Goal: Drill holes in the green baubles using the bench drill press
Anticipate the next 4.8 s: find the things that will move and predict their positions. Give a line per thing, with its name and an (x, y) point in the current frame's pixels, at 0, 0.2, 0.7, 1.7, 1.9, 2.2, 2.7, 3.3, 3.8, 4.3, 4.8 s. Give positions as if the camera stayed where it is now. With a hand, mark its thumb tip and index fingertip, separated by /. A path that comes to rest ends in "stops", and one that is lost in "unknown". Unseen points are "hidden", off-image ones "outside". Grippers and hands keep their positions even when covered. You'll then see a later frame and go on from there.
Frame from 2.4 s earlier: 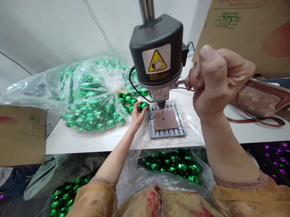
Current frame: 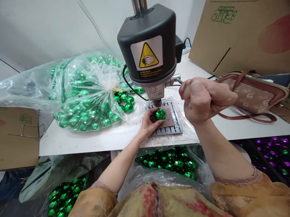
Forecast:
green faceted bauble: (128, 108) (128, 108) (128, 108) (128, 108) (130, 106) (151, 114) (158, 116) (159, 114) (159, 114) (159, 115) (147, 164)
drill press feed lever: (181, 83) (181, 83) (180, 80) (175, 81) (176, 80) (177, 80) (179, 79) (179, 80) (179, 83) (178, 80) (176, 80)
left hand: (165, 120)/(158, 109) (165, 120)/(158, 109) (165, 120)/(158, 109) (131, 111)/(131, 105) (136, 108)/(133, 102) (153, 111)/(150, 107) (163, 118)/(159, 109) (164, 119)/(158, 110) (164, 119)/(158, 110) (165, 118)/(158, 110) (154, 173)/(158, 163)
right hand: (193, 85)/(199, 105) (191, 87)/(200, 105) (191, 61)/(196, 94) (200, 32)/(194, 75) (196, 34)/(193, 78) (195, 35)/(195, 80) (196, 39)/(198, 81) (195, 70)/(199, 99) (189, 89)/(200, 106) (190, 69)/(194, 98) (198, 35)/(194, 77)

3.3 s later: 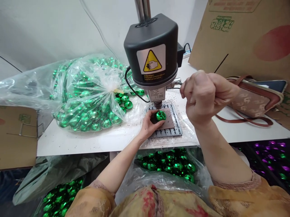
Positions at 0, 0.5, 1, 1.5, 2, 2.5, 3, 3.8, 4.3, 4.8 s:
green faceted bauble: (160, 116) (160, 116) (160, 116) (148, 165) hidden hidden hidden hidden hidden hidden
green faceted bauble: (128, 105) (128, 105) (128, 105) (128, 105) (126, 103) (153, 114) (159, 115) stops
left hand: (165, 121)/(158, 112) (165, 120)/(158, 112) (165, 120)/(158, 112) (154, 175)/(158, 165) (134, 106)/(133, 102) (156, 115)/(152, 109) (163, 120)/(158, 110) (165, 121)/(158, 112) stops
right hand: (195, 75)/(199, 102) (190, 92)/(199, 109) (191, 74)/(194, 101) (198, 45)/(194, 81) (200, 46)/(195, 83) (200, 49)/(196, 85) (203, 48)/(201, 87) (196, 83)/(201, 104) (190, 93)/(199, 109) (195, 68)/(196, 98)

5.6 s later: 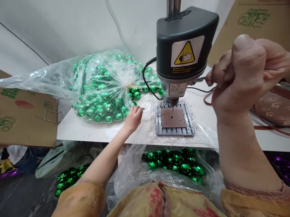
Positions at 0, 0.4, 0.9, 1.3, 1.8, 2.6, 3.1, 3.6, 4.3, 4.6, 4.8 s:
green faceted bauble: (137, 95) (139, 100) (167, 108) (172, 110) (174, 111) (176, 112) (175, 112) (175, 113) hidden hidden hidden
drill press feed lever: (204, 78) (205, 78) (209, 75) (211, 76) (210, 75) (207, 78) (206, 81) (207, 78) (205, 78) stops
left hand: (141, 112)/(145, 110) (143, 102)/(143, 99) (166, 110)/(163, 103) (173, 116)/(169, 105) (176, 117)/(170, 108) (177, 118)/(171, 109) (177, 118)/(171, 109) (177, 118)/(171, 109) (161, 147)/(166, 149) (142, 95)/(142, 91) (144, 96)/(143, 93)
right hand: (244, 35)/(227, 83) (241, 40)/(224, 79) (243, 39)/(227, 81) (241, 42)/(230, 83) (241, 44)/(230, 83) (240, 71)/(231, 99) (218, 87)/(225, 106) (227, 60)/(224, 93) (239, 36)/(226, 76) (238, 37)/(225, 78) (240, 36)/(224, 78)

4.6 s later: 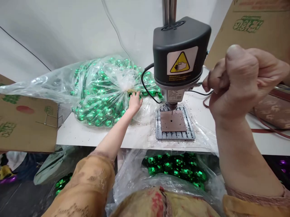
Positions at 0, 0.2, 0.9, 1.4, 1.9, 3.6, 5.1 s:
green faceted bauble: (137, 96) (138, 96) (168, 112) (172, 113) (175, 116) (174, 116) hidden
left hand: (141, 99)/(141, 95) (144, 100)/(142, 96) (167, 113)/(162, 107) (171, 117)/(166, 109) (177, 122)/(170, 112) (176, 123)/(170, 112) unknown
right hand: (231, 47)/(220, 85) (232, 46)/(219, 84) (236, 48)/(222, 86) (246, 42)/(226, 85) (242, 43)/(227, 87) (216, 83)/(220, 108) (226, 45)/(219, 82)

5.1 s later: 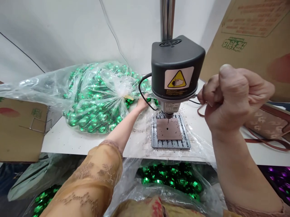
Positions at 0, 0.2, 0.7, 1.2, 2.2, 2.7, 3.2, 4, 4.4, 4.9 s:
green faceted bauble: hidden (141, 105) (160, 122) (166, 124) (169, 126) (169, 126) (154, 170) hidden hidden hidden
green faceted bauble: hidden hidden (141, 112) (141, 112) (141, 112) (141, 112) (141, 112) (152, 118) (165, 125) (169, 125)
drill press feed lever: (196, 96) (197, 96) (199, 97) (201, 98) (197, 99) (198, 100) (197, 98) (198, 98) (201, 98) (203, 99)
right hand: (219, 68)/(214, 100) (222, 69)/(215, 100) (223, 69)/(217, 100) (230, 67)/(220, 101) (215, 102)/(218, 122) (214, 97)/(218, 121) (223, 67)/(216, 99) (219, 72)/(217, 102) (225, 72)/(219, 103) (229, 71)/(221, 102)

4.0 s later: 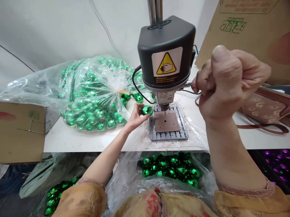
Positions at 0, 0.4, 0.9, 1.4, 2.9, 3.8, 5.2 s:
green faceted bauble: (147, 110) (161, 117) (164, 117) (167, 118) (167, 118) hidden hidden
green faceted bauble: (139, 98) (139, 98) (139, 98) (139, 98) (139, 98) (139, 98) (161, 118)
left hand: (150, 114)/(145, 104) (161, 121)/(158, 110) (165, 121)/(164, 111) (170, 123)/(165, 112) (170, 122)/(164, 113) (150, 179)/(152, 170) (163, 122)/(162, 111)
right hand: (211, 51)/(210, 86) (216, 50)/(212, 88) (220, 47)/(214, 86) (224, 46)/(214, 88) (207, 82)/(209, 108) (210, 30)/(216, 64) unknown

